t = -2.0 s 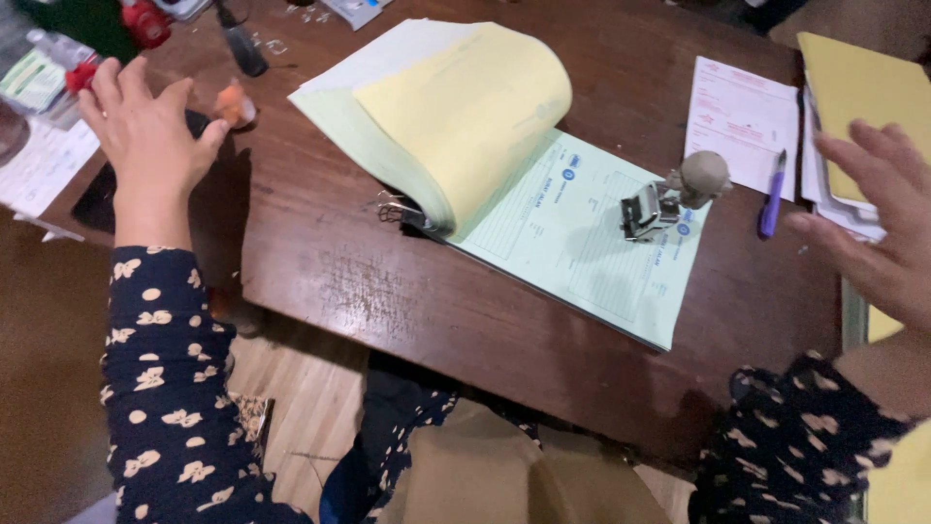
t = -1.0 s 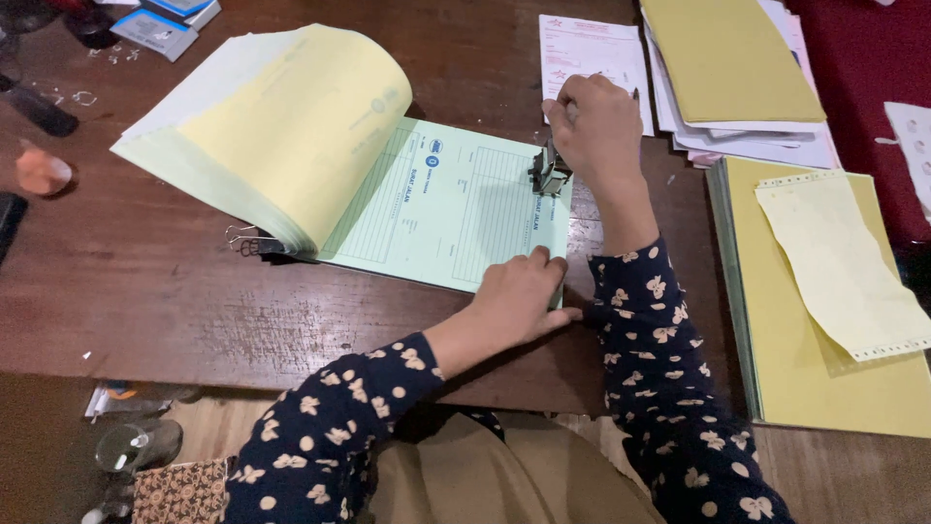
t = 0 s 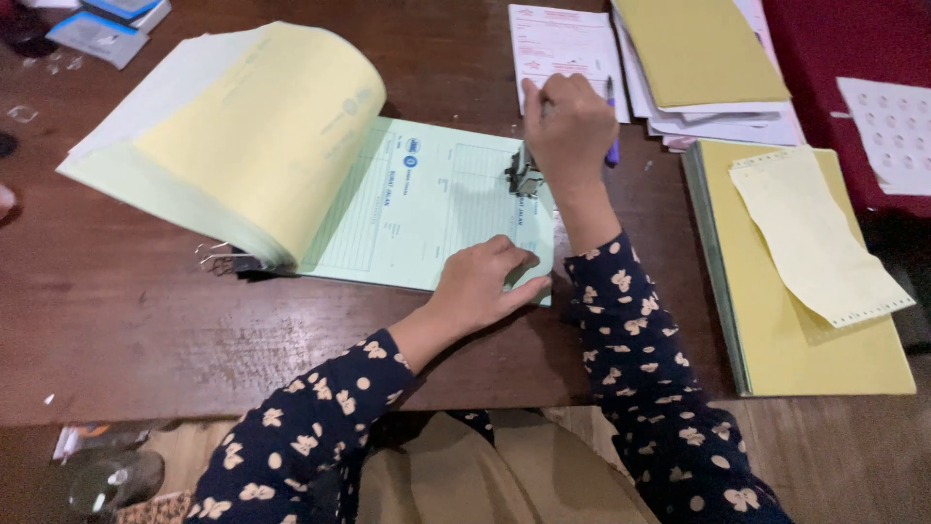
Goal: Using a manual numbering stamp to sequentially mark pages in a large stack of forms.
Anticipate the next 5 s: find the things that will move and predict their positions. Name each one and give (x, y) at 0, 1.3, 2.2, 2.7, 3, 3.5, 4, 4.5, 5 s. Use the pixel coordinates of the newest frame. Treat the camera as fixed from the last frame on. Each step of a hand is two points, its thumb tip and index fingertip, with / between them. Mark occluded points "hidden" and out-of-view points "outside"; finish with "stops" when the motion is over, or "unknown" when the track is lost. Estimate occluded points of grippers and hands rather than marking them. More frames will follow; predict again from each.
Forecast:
metal numbering stamp with grey knob: (528, 166) (523, 157) (528, 167) (527, 163) (560, 142) (525, 167) (536, 160) (536, 163) (676, 168)
left hand: (545, 283)/(531, 264) (564, 313)/(543, 248) (547, 297)/(532, 265) (545, 296)/(531, 268) (537, 276)/(534, 276) (522, 269)/(523, 227) (538, 278)/(530, 275) (545, 287)/(497, 286) (395, 199)/(308, 140)
right hand: (527, 80)/(542, 104) (522, 80)/(536, 94) (519, 82)/(542, 115) (529, 76)/(547, 120) (579, 43)/(593, 98) (529, 79)/(544, 118) (542, 71)/(550, 108) (537, 74)/(550, 115) (668, 104)/(695, 115)

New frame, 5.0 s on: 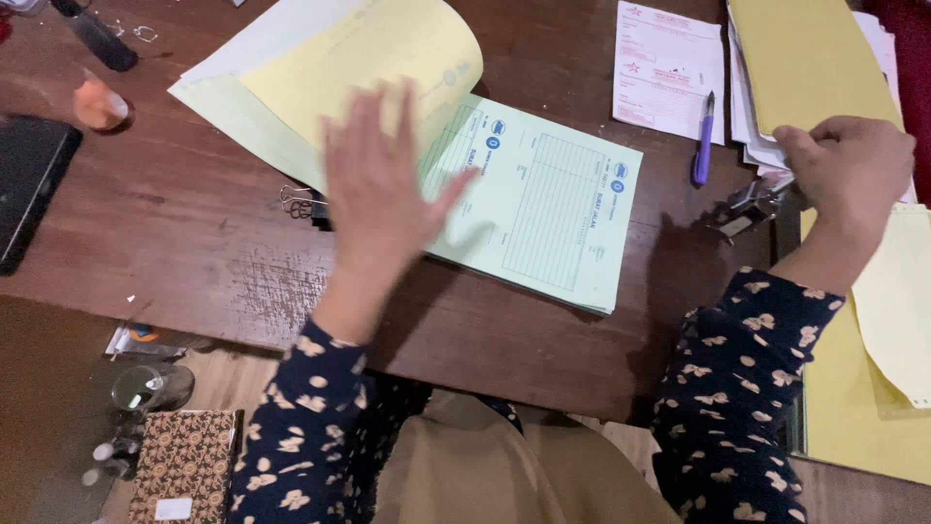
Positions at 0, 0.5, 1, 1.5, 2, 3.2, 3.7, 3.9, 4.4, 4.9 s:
metal numbering stamp with grey knob: (764, 199) (775, 212) (771, 215) stops
left hand: (488, 173)/(418, 97) (394, 154)/(335, 114) (548, 254)/(606, 286) (586, 282)/(591, 286) (543, 261)/(531, 254) (551, 282)/(552, 238) (538, 261)/(540, 251) (538, 271)/(528, 268) (541, 283)/(514, 277) (525, 253)/(534, 222)
right hand: (779, 129)/(806, 146) (789, 160)/(809, 174) (787, 162)/(806, 173) stops

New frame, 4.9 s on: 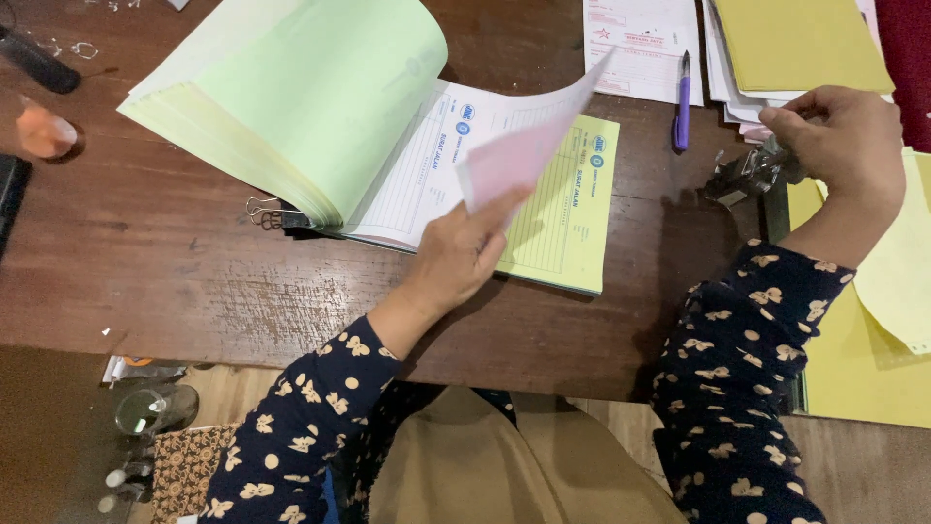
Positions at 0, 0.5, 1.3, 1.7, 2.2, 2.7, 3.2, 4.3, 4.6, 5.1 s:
metal numbering stamp with grey knob: (759, 169) (757, 169) (787, 150) stops
left hand: (506, 230)/(511, 196) (530, 244)/(523, 241) (495, 233)/(462, 177) (310, 111)/(262, 110) (444, 159)/(503, 146) (479, 203)/(495, 190) (247, 87)/(249, 95) (523, 201)/(519, 193) (502, 183)/(462, 196) (543, 244)/(525, 240)
right hand: (769, 113)/(787, 120) (766, 113)/(784, 120) (667, 94)/(667, 107) (588, 158)/(583, 153) (656, 105)/(624, 121) (666, 101)/(624, 106) (630, 114)/(622, 110) (653, 122)/(662, 93) (664, 123)/(673, 104) (647, 129)/(648, 112)

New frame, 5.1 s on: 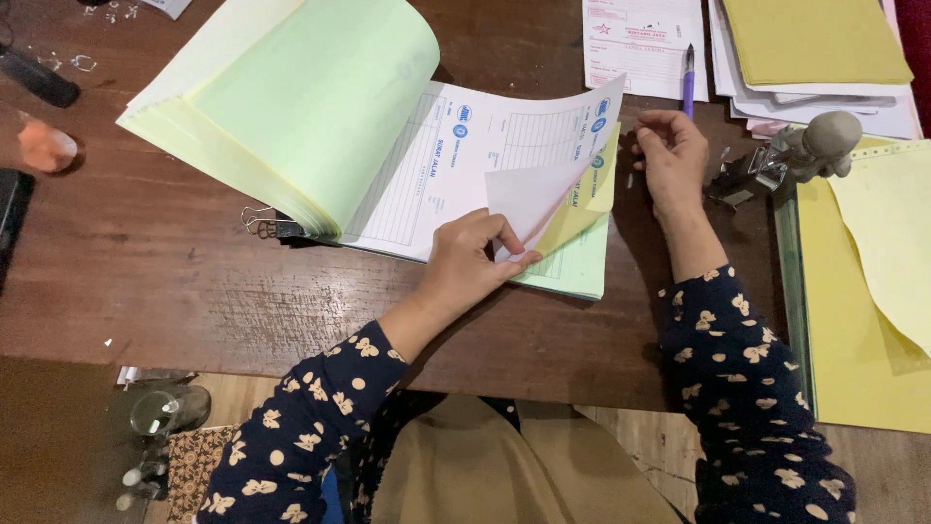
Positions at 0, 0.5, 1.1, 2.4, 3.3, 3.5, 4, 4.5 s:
red correction fluid bottle: hidden hidden hidden hidden (634, 251) (744, 110) (620, 114) (606, 114)
small white bottle cap: hidden hidden hidden hidden (594, 279) (583, 305) (560, 364) (561, 365)
left hand: (532, 255)/(514, 251) (251, 128)/(149, 156) (358, 152)/(300, 94) unknown
right hand: (642, 132)/(643, 115) (642, 132)/(637, 120) (584, 151)/(598, 110) (630, 112)/(633, 84) (625, 226)/(592, 236) (753, 85)/(710, 103) (606, 101)/(613, 113) (591, 101)/(603, 107)

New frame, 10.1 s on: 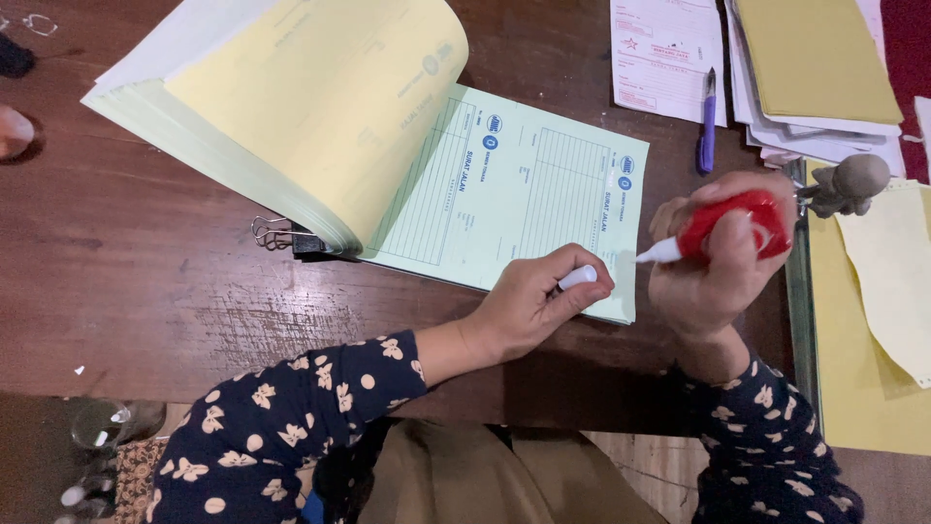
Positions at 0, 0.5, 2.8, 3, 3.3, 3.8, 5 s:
metal numbering stamp with grey knob: (822, 192) (822, 192) (789, 188) (794, 162) (682, 229) (665, 215) (562, 210)
red correction fluid bottle: (724, 233) (700, 264) hidden hidden hidden hidden hidden
purple pen: (707, 121) (707, 121) (707, 121) (707, 121) (707, 121) (707, 121) (818, 99)
right hand: (728, 209)/(711, 199) (690, 252)/(686, 226) (794, 152)/(824, 160) (819, 153)/(866, 150) (731, 227)/(736, 230) (664, 273)/(699, 275) (786, 117)/(779, 94)

